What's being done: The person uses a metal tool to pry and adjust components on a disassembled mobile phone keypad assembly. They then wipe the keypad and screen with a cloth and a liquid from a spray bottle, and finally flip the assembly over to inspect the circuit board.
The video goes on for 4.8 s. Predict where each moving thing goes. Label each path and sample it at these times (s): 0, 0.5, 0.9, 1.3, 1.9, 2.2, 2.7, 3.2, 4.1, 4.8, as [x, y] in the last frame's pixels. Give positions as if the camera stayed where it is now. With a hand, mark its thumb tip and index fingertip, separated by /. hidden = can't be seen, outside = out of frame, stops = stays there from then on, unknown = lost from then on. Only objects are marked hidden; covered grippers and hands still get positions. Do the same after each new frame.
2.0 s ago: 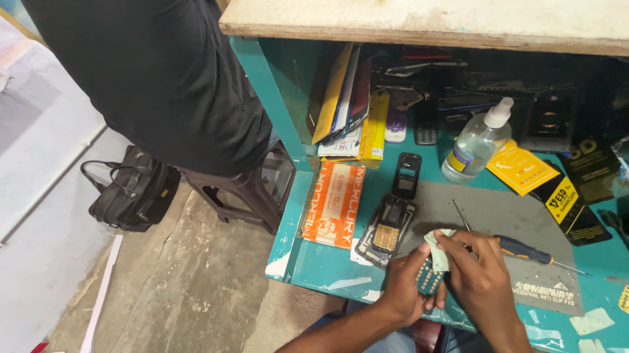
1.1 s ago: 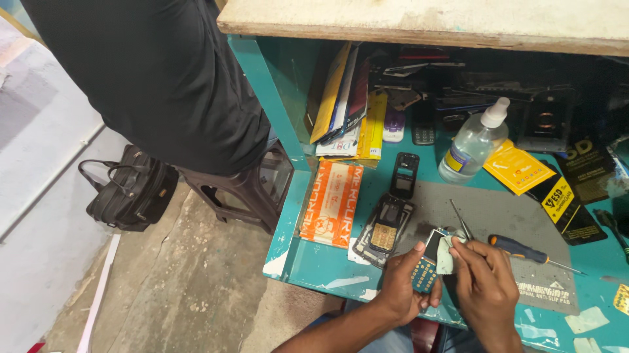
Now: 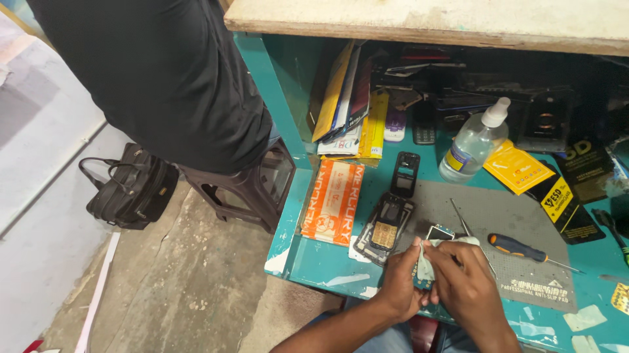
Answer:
pale green wiping cloth: [427, 262] [434, 268] [432, 268] [445, 260] [445, 243] [446, 247] [442, 258] [445, 258] [446, 252] [448, 238]
left hand: [413, 240]/[438, 257] [419, 242]/[441, 257] [419, 242]/[443, 260] [416, 239]/[437, 262] [414, 238]/[433, 261] [415, 239]/[433, 264] [415, 241]/[442, 264] [416, 243]/[436, 269] [412, 241]/[438, 270] [414, 242]/[431, 277]
right hand: [433, 264]/[427, 246] [444, 270]/[436, 253] [443, 267]/[436, 252] [453, 258]/[452, 246] [449, 240]/[453, 232] [450, 246]/[454, 238] [446, 256]/[450, 250] [448, 253]/[453, 249] [445, 251]/[451, 248] [450, 243]/[451, 237]

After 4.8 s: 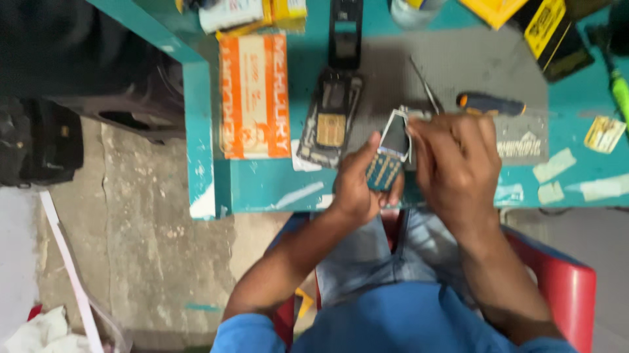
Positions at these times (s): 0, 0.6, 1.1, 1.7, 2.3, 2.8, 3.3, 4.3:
pale green wiping cloth: [410, 127] [404, 137] [393, 137] [394, 136] [394, 117] [394, 116] [423, 146] [407, 139]
left hand: [369, 136]/[393, 173] [370, 134]/[395, 162] [370, 135]/[396, 161] [367, 136]/[398, 159] [367, 133]/[394, 168] [368, 134]/[396, 164] [362, 135]/[408, 139] [368, 135]/[399, 161]
right hand: [412, 132]/[413, 127] [403, 147]/[398, 135] [400, 150]/[393, 137] [393, 152]/[390, 141] [397, 130]/[397, 126] [396, 129]/[396, 124] [440, 154]/[446, 151] [407, 140]/[418, 122]

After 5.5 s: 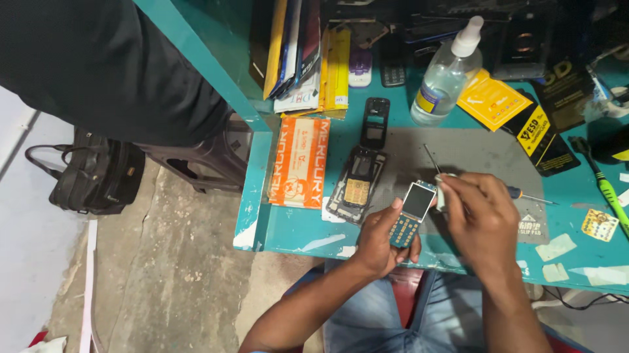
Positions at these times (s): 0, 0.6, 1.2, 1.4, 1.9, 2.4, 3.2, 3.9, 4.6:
blue phone circuit board with screen: [412, 215] [401, 213] [402, 207] [406, 203] [406, 203] [422, 216] [418, 218] [409, 214] [413, 215]
pale green wiping cloth: [442, 193] [486, 139] [485, 117] hidden hidden hidden hidden hidden hidden
dark blue and orange screwdriver: [515, 193] [515, 193] [515, 193] [515, 193] [515, 193] [515, 193] [515, 193] [496, 175] [531, 173]
metal tweezers: [432, 161] [432, 161] [432, 161] [432, 161] [432, 161] [432, 161] [432, 161] [472, 173] [519, 179]
left hand: [394, 200]/[425, 210] [381, 205]/[410, 197] [387, 206]/[407, 189] [391, 206]/[408, 190] [389, 202]/[408, 185] [404, 218]/[423, 198] [413, 229]/[413, 193] [414, 233]/[406, 196] [415, 228]/[400, 192]
right hand: [447, 188]/[447, 177] [519, 128]/[525, 126] [447, 176]/[449, 170] [425, 200]/[427, 183] [409, 242]/[427, 215] [442, 252]/[448, 230] [427, 255]/[449, 233] [486, 199]/[488, 191] [440, 235]/[458, 224]

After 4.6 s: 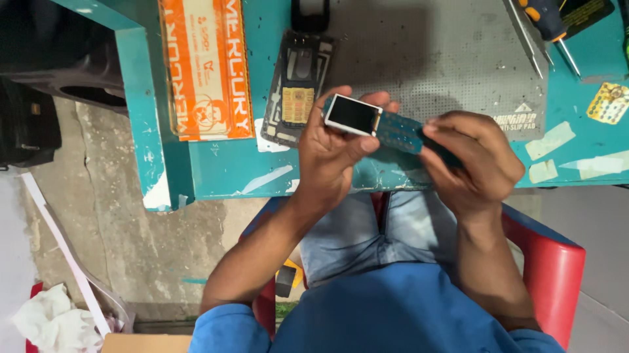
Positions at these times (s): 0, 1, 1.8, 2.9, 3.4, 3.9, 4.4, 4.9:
blue phone circuit board with screen: [371, 124] [403, 133] [408, 123] [414, 126] stops
left hand: [375, 143]/[352, 92] [370, 138]/[372, 119] [382, 148]/[365, 88] [382, 157]/[369, 103] stops
right hand: [409, 144]/[434, 128] [446, 138]/[448, 141] [458, 133]/[475, 108] [440, 141]/[476, 104] [442, 145]/[477, 108] stops

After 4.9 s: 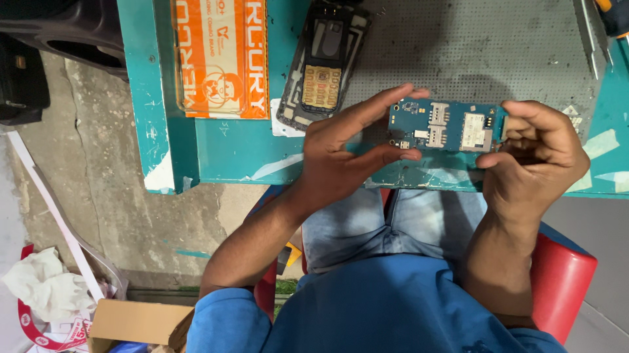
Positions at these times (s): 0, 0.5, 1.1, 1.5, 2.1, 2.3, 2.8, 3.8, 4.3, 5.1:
blue phone circuit board with screen: [446, 126] [456, 126] [447, 125] [443, 126] [436, 133] [434, 131] [435, 127] [440, 127] [442, 129] [444, 108]
left hand: [412, 155]/[402, 92] [412, 153]/[406, 96] [415, 149]/[410, 92] [412, 151]/[408, 96] [408, 154]/[411, 98] [408, 150]/[407, 96] [408, 141]/[400, 80] [415, 143]/[407, 87] [412, 151]/[408, 91] [420, 134]/[414, 82]
right hand: [473, 147]/[514, 108] [475, 146]/[525, 109] [469, 141]/[520, 110] [464, 144]/[515, 113] [459, 149]/[510, 108] [459, 150]/[507, 112] [454, 157]/[508, 117] [460, 150]/[514, 110] [462, 146]/[514, 111] [471, 128]/[522, 90]

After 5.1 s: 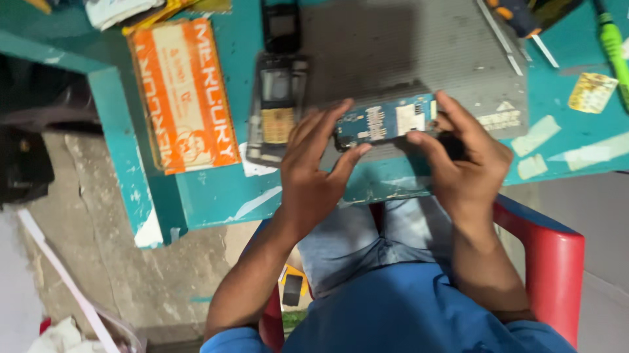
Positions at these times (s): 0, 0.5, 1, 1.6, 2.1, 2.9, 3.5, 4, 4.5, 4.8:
left hand: [367, 147]/[347, 105] [374, 148]/[353, 112] [374, 148]/[356, 114] [375, 148]/[355, 114] [377, 149]/[354, 113] [369, 142]/[348, 104] stops
right hand: [415, 134]/[445, 95] [418, 138]/[444, 96] [422, 140]/[446, 95] [428, 137]/[454, 99] [433, 132]/[452, 103] [564, 195]/[570, 164] [541, 90]/[551, 73] [544, 108]/[554, 91] outside outside

